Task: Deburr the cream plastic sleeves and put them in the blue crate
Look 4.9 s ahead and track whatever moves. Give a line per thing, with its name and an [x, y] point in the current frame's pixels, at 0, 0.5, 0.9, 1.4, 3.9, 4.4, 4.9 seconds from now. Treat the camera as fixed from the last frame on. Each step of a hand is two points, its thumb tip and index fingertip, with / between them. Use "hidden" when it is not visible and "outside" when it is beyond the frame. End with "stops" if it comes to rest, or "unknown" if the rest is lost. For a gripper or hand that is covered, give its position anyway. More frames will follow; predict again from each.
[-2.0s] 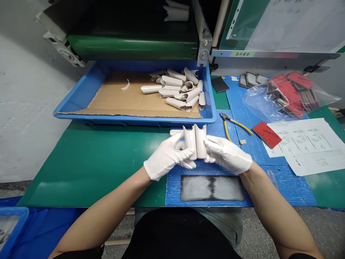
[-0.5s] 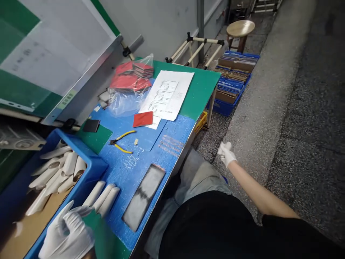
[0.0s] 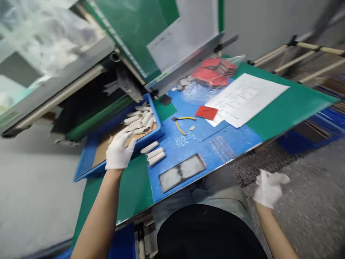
cream plastic sleeve: hidden [184, 176] [178, 177] [174, 170] [153, 165] stops
bunch of three cream plastic sleeves: hidden hidden hidden hidden [117, 150] [118, 153] [124, 156]
left hand: [134, 140]/[133, 132] [143, 135]/[139, 130] [144, 134]/[138, 131] [145, 133]/[138, 131] [119, 148]/[121, 147] [127, 152]/[122, 151] [118, 156]/[118, 152]

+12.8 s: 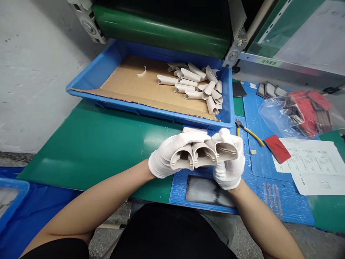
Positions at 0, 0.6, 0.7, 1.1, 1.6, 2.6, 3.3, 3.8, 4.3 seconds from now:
bunch of three cream plastic sleeves: [204, 155] [203, 138] [200, 138] [195, 137] [195, 138] [195, 138] [195, 164] [196, 175] [201, 173]
left hand: [210, 159]/[212, 145] [208, 149]/[204, 133] [208, 150]/[204, 131] [205, 141]/[201, 130] [205, 142]/[201, 136] [207, 145]/[200, 133] [199, 149]/[203, 144] [191, 157]/[185, 149] [189, 147]/[194, 137]
right hand: [213, 158]/[216, 129] [210, 148]/[216, 123] [209, 144]/[212, 121] [209, 134]/[201, 124] [208, 131]/[199, 136] [210, 134]/[202, 127] [203, 161]/[200, 140] [214, 156]/[206, 145] [221, 152]/[214, 136]

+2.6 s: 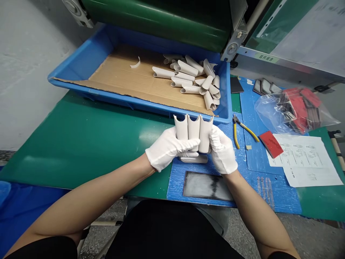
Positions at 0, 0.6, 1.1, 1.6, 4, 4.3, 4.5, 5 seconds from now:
bunch of three cream plastic sleeves: [194, 133] [193, 160] [194, 170] [199, 169] [202, 201] [202, 205] [201, 206] [202, 213]
red sanding pad: [271, 144] [271, 144] [271, 144] [271, 144] [289, 143] [268, 210] [261, 231] [238, 224]
left hand: [206, 140]/[198, 129] [198, 144]/[202, 139] [189, 153]/[183, 145] [188, 143]/[193, 132] [200, 193]/[214, 186] [198, 193]/[212, 191] [197, 192]/[212, 195] [197, 197]/[214, 200]
right hand: [209, 129]/[200, 122] [201, 156]/[198, 136] [213, 151]/[204, 140] [219, 147]/[212, 131] [269, 148]/[290, 128] [242, 211]/[251, 165] [240, 220]/[234, 211] [232, 216]/[225, 217]

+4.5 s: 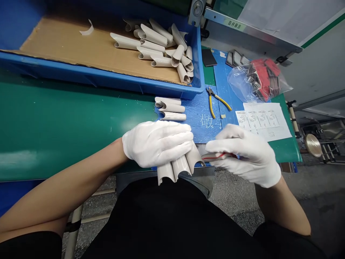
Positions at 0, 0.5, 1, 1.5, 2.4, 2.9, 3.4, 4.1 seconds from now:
bunch of three cream plastic sleeves: [179, 161] [180, 167] [181, 171] [180, 171] [179, 174] hidden hidden [173, 118]
red sanding pad: [218, 155] [205, 160] [209, 172] [205, 165] [206, 174] [219, 182] [219, 123] [199, 108]
left hand: [175, 151]/[187, 151] [175, 156]/[189, 154] [176, 159]/[188, 159] [179, 159]/[189, 157] [175, 160]/[185, 163] unknown
right hand: [208, 160]/[201, 151] [202, 159]/[197, 162] [203, 167]/[199, 169] [204, 161]/[198, 164] [206, 164]/[198, 168] [216, 166]/[206, 174] [213, 120]/[212, 107] [194, 111]/[193, 113]

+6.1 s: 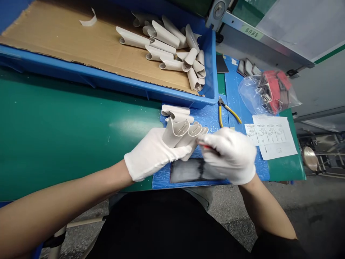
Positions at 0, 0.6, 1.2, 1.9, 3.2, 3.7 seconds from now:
bunch of three cream plastic sleeves: hidden [188, 139] [191, 142] [190, 140] [182, 133] [180, 130]
red sanding pad: [208, 147] [209, 152] [212, 156] [213, 150] [259, 113] [250, 118]
right hand: [204, 139]/[202, 143] [206, 144]/[202, 146] [205, 148]/[203, 153] [204, 146]/[203, 151] [242, 116]/[254, 114] [258, 107]/[262, 103]

